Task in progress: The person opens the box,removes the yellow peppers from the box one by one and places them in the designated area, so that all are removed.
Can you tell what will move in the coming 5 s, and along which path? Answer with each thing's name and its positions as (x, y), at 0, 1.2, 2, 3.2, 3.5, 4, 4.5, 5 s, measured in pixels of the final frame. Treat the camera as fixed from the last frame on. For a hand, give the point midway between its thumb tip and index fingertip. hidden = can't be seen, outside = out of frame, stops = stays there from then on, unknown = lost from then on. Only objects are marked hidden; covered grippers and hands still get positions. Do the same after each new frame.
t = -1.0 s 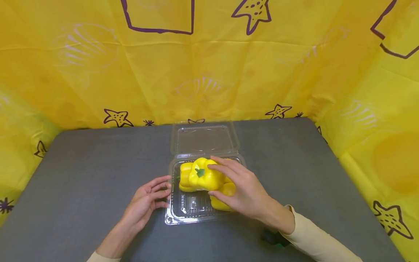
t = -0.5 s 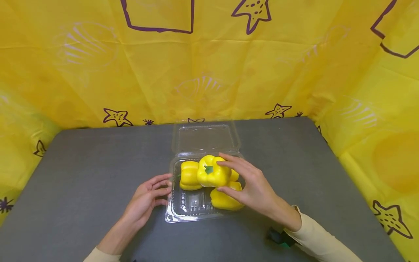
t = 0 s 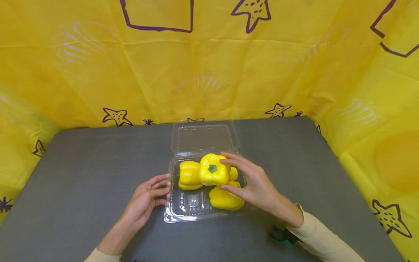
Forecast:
yellow bell pepper: (215, 170) (234, 161) (247, 153) (254, 145) stops
right hand: (219, 177) (242, 165) (256, 156) (261, 147) (261, 144) stops

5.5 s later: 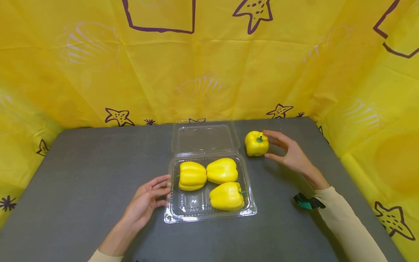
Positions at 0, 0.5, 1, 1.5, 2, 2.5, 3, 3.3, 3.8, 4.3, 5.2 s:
yellow bell pepper: (227, 196) (227, 196) (227, 196) (227, 196) (227, 196) (226, 197) (224, 196) (222, 195) (216, 196) (213, 198) (215, 193)
right hand: (263, 145) (259, 153) (251, 170) (242, 188) (236, 197) (234, 198) (229, 197) (226, 196) (215, 200) (212, 202) (214, 198)

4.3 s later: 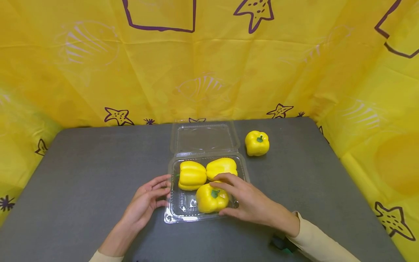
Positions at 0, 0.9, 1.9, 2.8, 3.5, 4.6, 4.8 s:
yellow bell pepper: (213, 198) (216, 194) (224, 185) (236, 173) (249, 167) (276, 158) (279, 156)
right hand: (212, 202) (215, 198) (224, 187) (237, 176) (251, 169) (281, 160) (285, 157)

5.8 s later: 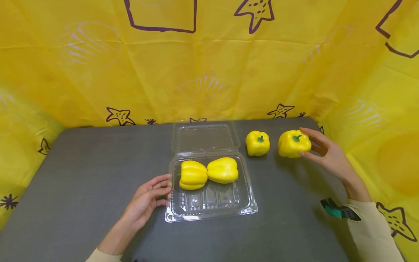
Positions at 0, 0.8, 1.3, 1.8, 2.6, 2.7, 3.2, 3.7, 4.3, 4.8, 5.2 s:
right hand: (299, 142) (291, 138) (292, 138) (293, 139) (299, 137) (298, 137) (285, 142) (265, 155) (244, 166) (232, 171) (230, 170)

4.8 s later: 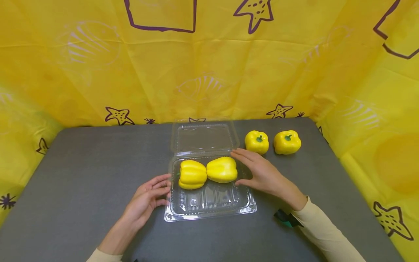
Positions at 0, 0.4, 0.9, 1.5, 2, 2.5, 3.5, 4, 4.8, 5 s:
yellow bell pepper: (222, 170) (222, 170) (223, 168) (228, 169) (226, 169) (229, 166) (246, 165) (257, 163) (265, 172) (265, 173)
right hand: (231, 170) (229, 170) (228, 167) (224, 172) (226, 171) (229, 168) (248, 167) (259, 165) (267, 173) (266, 175)

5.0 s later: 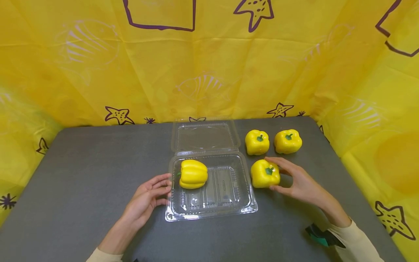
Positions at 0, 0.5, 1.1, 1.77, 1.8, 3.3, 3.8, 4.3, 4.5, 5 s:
yellow bell pepper: (265, 173) (266, 176) (267, 178) (266, 184) stops
right hand: (267, 174) (267, 177) (267, 179) (270, 176) (271, 175) (233, 165) (221, 155) (213, 155) (210, 156) (199, 160)

